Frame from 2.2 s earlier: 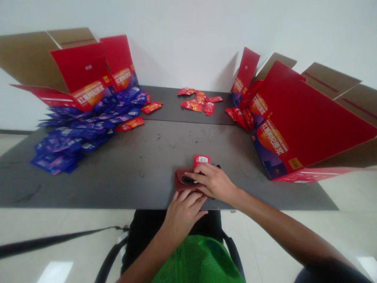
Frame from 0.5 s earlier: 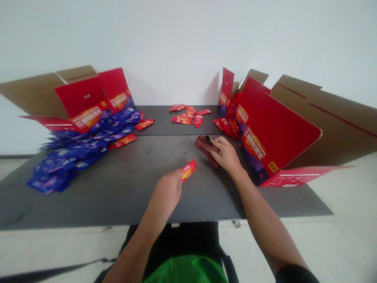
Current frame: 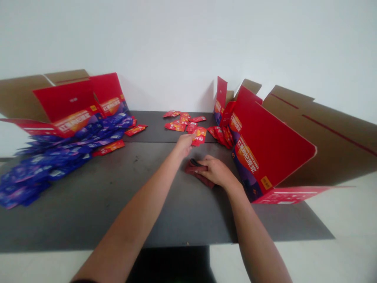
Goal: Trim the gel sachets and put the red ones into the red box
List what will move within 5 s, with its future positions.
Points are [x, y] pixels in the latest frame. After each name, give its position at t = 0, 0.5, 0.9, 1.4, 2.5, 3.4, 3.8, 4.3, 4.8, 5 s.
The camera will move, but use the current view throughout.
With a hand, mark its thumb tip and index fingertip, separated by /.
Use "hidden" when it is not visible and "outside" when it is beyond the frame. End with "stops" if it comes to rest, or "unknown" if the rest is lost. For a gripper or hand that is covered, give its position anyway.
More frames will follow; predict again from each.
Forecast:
brown cloth with black tool: [198, 171] [200, 173] [196, 171] [196, 171] [197, 169] [176, 170] [161, 181] [160, 178] [160, 175] [143, 211]
red gel sachet: [199, 137] [207, 136] stops
red gel sachet: [136, 130] [136, 130] [136, 130] [140, 129] [167, 183] [166, 204] [166, 206] [166, 204] [167, 203] [168, 187]
left hand: [197, 132]/[198, 134] [211, 131]/[209, 131] [196, 131]/[194, 131] [146, 133]/[141, 128] [168, 226]/[168, 205] [159, 252]/[164, 226] [160, 248]/[166, 225] stops
right hand: [197, 170]/[192, 164] [197, 172]/[197, 171] [197, 171]/[194, 170] [197, 170]/[191, 168] [197, 169]/[193, 162] [177, 174]/[174, 166] [164, 184]/[161, 176] [162, 184]/[159, 176] [162, 182]/[159, 173] [152, 207]/[147, 197]

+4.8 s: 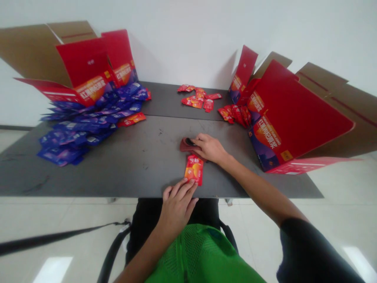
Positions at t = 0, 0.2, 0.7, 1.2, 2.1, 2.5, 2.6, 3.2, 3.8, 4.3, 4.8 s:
brown cloth with black tool: [189, 146] [182, 172] [180, 175] [179, 173] [191, 142] [208, 132] [210, 132] [214, 131] [187, 163] [191, 145] [190, 144]
red gel sachet: [194, 170] [194, 157] [194, 158] [193, 156] [195, 169] [200, 170] [201, 170] [212, 162] [199, 177] [197, 168] [198, 168]
left hand: [196, 198]/[198, 184] [196, 198]/[197, 186] [196, 198]/[197, 187] [196, 198]/[197, 187] [198, 199]/[199, 184] [199, 160]/[191, 152] [202, 158]/[193, 153] [206, 165]/[205, 164] [200, 201]/[202, 189] stops
right hand: [192, 152]/[188, 145] [189, 170]/[183, 162] [188, 171]/[182, 164] [187, 171]/[182, 162] [195, 145]/[192, 138] [211, 135]/[209, 130] [213, 135]/[210, 130] [217, 133]/[215, 127] [198, 167]/[191, 159] [195, 151]/[191, 143] [195, 150]/[191, 142]

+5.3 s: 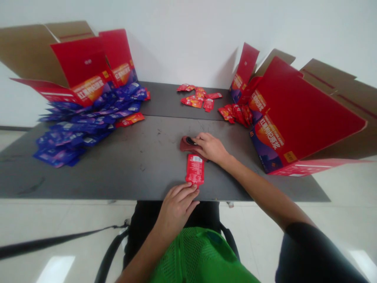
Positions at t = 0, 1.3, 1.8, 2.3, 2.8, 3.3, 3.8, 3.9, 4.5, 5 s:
brown cloth with black tool: [189, 145] [220, 127] [216, 136] [221, 129] [215, 130] [203, 140] [202, 141] [203, 140] [208, 137] [208, 138]
red gel sachet: [196, 170] [197, 157] [210, 139] [220, 125] [228, 113] stops
red gel sachet: [131, 119] [131, 119] [131, 119] [131, 119] [131, 119] [131, 119] [135, 122] [148, 126] [182, 158] [181, 166]
left hand: [198, 201]/[201, 192] [197, 165]/[198, 163] unknown
right hand: [193, 148]/[190, 140] [227, 131]/[225, 125] [222, 143]/[227, 129] [227, 137]/[233, 119] [221, 138]/[225, 120] [210, 145]/[206, 135] [208, 144]/[204, 139] [209, 143]/[205, 138] [211, 138]/[209, 135] [210, 137]/[208, 134]

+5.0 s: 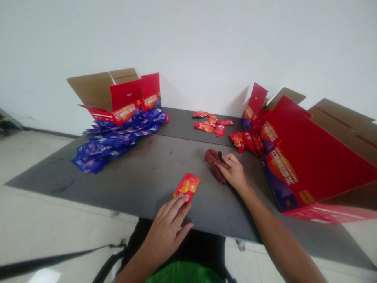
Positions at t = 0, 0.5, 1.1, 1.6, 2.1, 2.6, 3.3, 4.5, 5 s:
brown cloth with black tool: [216, 163] [182, 181] [188, 167] [183, 166] [176, 177] [168, 195] [191, 163] [178, 174] [199, 155]
red gel sachet: [187, 188] [183, 196] [185, 190] [184, 192] [182, 196] [188, 180] [185, 189] [183, 194] [185, 189]
right hand: [218, 163]/[216, 159] [186, 182]/[183, 175] [189, 175]/[186, 167] [185, 174]/[182, 165] [183, 181]/[178, 173] [178, 190]/[173, 182] [191, 169]/[188, 162] [183, 180]/[179, 171] [201, 158]/[200, 150]

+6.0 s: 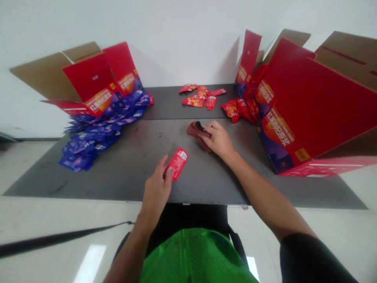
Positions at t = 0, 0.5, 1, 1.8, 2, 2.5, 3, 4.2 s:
brown cloth with black tool: [199, 134] [186, 142] [174, 146] [159, 168] [165, 164] [192, 140] [205, 141] [214, 156]
red gel sachet: [177, 164] [177, 167] [177, 167] [175, 179] [177, 176] [178, 167] [176, 153] [234, 111]
left hand: [170, 169]/[168, 157] [181, 206]/[182, 190] [181, 203]/[182, 190] [182, 202]/[182, 190] [182, 202]/[182, 190] [186, 186]/[178, 168] [172, 166]/[173, 156] [239, 109]/[237, 109]
right hand: [201, 133]/[197, 125] [187, 144]/[184, 135] [177, 149]/[173, 141] [168, 168]/[161, 160] [170, 167]/[164, 159] [195, 141]/[192, 133] [206, 140]/[202, 134] [209, 148]/[210, 148]

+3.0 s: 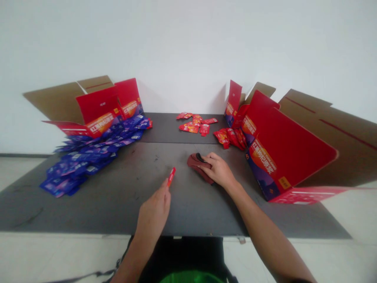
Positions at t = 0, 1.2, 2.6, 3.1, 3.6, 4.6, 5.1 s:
brown cloth with black tool: [200, 166] [208, 181] [196, 171] [207, 168] [210, 166] [190, 174] [189, 174]
red gel sachet: [171, 177] [225, 138] stops
red gel sachet: [193, 129] [193, 129] [194, 131] [193, 154] [191, 192] [190, 197] [189, 196]
red gel sachet: [185, 127] [185, 127] [185, 128] [174, 142] stops
left hand: [167, 191]/[168, 180] [229, 137]/[227, 137] [191, 134]/[188, 131] [193, 164]/[191, 160] [199, 221]/[191, 201] [190, 237]/[194, 219] [190, 236]/[194, 219]
right hand: [201, 165]/[197, 159] [203, 172]/[204, 173] [199, 172]/[192, 164] [207, 167]/[203, 163] [209, 166]/[210, 164] [193, 179]/[188, 170] [193, 178]/[188, 169]

